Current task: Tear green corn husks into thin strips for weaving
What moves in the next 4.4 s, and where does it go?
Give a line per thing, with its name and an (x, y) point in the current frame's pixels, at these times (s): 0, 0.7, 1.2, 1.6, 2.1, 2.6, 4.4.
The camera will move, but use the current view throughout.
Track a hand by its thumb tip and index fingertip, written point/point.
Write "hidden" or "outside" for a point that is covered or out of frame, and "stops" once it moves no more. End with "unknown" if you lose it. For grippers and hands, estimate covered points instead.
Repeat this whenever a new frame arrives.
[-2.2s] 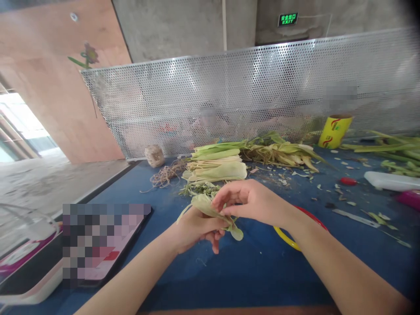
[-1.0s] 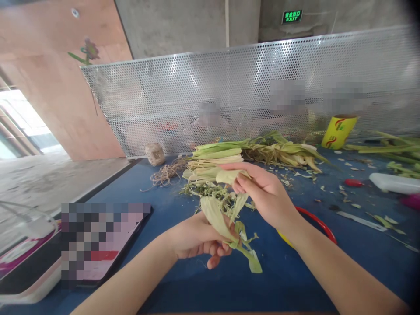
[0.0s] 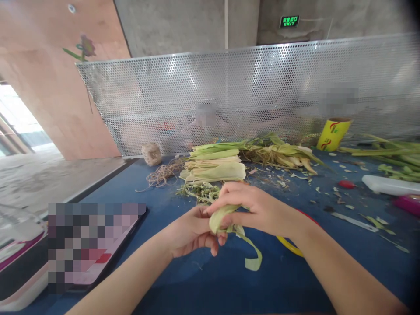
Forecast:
pale green corn husk strips: (230, 224) (230, 219) (230, 219) (232, 221) (232, 212) (227, 212) (227, 203)
left hand: (231, 224)/(230, 229) (215, 215)/(230, 219) (232, 233)/(234, 224) (232, 233)/(235, 226) (233, 231)/(231, 231) (233, 234)/(238, 225) (228, 217)/(229, 213)
right hand: (222, 223)/(207, 217) (233, 208)/(220, 212) (231, 210)/(223, 214) (228, 215)/(228, 220) (226, 227)/(208, 192) (225, 213)/(206, 185) (230, 205)/(225, 202)

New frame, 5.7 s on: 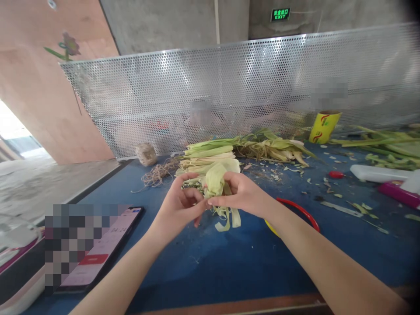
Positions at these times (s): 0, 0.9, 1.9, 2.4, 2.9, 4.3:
pale green corn husk strips: (217, 188) (223, 190) (209, 199) (205, 203) (205, 202) (206, 198)
left hand: (211, 200)/(200, 178) (215, 224)/(211, 197) (193, 183)/(197, 192) (205, 191)/(205, 198) (194, 182)/(190, 207) (211, 198)/(212, 192)
right hand: (210, 205)/(208, 191) (227, 165)/(226, 163) (206, 201)/(202, 191) (201, 210)/(195, 204) (202, 196)/(196, 203) (213, 196)/(207, 184)

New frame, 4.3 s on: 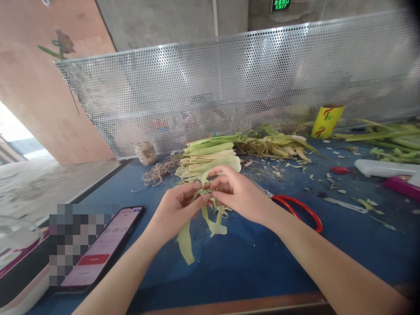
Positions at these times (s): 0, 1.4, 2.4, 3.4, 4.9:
pale green corn husk strips: (206, 197) (201, 198) (201, 195) (198, 201) (207, 192)
left hand: (212, 197)/(212, 190) (201, 187)/(198, 182) (201, 188)/(209, 191) (195, 183)/(200, 188) (213, 202)/(208, 185)
right hand: (213, 195)/(207, 182) (206, 207)/(207, 211) (204, 202)/(202, 195) (202, 200)/(201, 203) (210, 187)/(213, 187)

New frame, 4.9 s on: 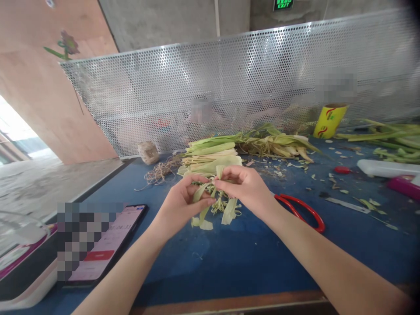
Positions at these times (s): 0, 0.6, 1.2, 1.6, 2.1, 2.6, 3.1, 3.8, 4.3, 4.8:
pale green corn husk strips: (210, 191) (212, 193) (208, 191) (204, 188) (197, 188) (200, 181) (195, 185) (197, 184) (204, 187) (204, 188)
left hand: (216, 200)/(210, 183) (216, 195)/(217, 193) (212, 192)/(209, 192) (205, 185)/(206, 185) (199, 180)/(204, 181) (201, 183)/(200, 180) (193, 176)/(196, 175) (199, 180)/(197, 176) (204, 186)/(200, 182) (200, 181)/(197, 183)
right hand: (213, 185)/(215, 186) (211, 183)/(207, 189) (215, 189)/(210, 183) (219, 184)/(213, 183) (219, 192)/(202, 184) (222, 184)/(208, 182) (218, 195)/(209, 197) (214, 195)/(211, 198) (212, 193)/(212, 186) (213, 195)/(214, 187)

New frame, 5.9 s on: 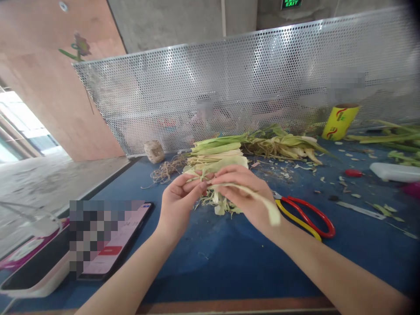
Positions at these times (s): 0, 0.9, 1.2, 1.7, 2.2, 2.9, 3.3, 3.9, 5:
pale green corn husk strips: (210, 185) (210, 184) (211, 187) (219, 189) (220, 190) (223, 200) (225, 199) stops
left hand: (209, 183)/(204, 178) (210, 183)/(200, 182) (213, 186)/(206, 184) (226, 201)/(220, 197) (227, 200)/(222, 199) (229, 205)/(226, 206) (230, 206)/(230, 204) (228, 204)/(229, 202) (227, 203)/(233, 205)
right hand: (219, 190)/(212, 189) (220, 203)/(225, 208) (217, 207)/(214, 206) (223, 187)/(214, 185) (223, 187)/(217, 186) (229, 189)/(222, 202) (224, 191)/(224, 187) (224, 193)/(224, 194) (225, 179)/(231, 201)

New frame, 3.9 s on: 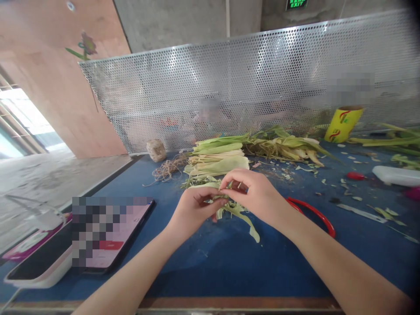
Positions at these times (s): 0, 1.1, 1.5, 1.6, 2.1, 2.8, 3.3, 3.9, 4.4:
pale green corn husk strips: (224, 198) (227, 198) (233, 207) (233, 208) (233, 203) (226, 204) (226, 201) (228, 201) (231, 197)
left hand: (228, 203)/(229, 200) (227, 202)/(233, 204) (235, 213)/(243, 215) (234, 213)/(243, 216) (234, 211)/(237, 216) (228, 199)/(226, 210) (224, 195)/(229, 202) (227, 209)/(235, 204) (220, 205)/(232, 199)
right hand: (224, 192)/(224, 192) (225, 178)/(230, 200) (226, 189)/(226, 188) (226, 191)/(231, 185) (229, 180)/(229, 187) (226, 197)/(226, 200) (230, 196)/(226, 198) (229, 198)/(227, 200) (231, 216)/(224, 176)

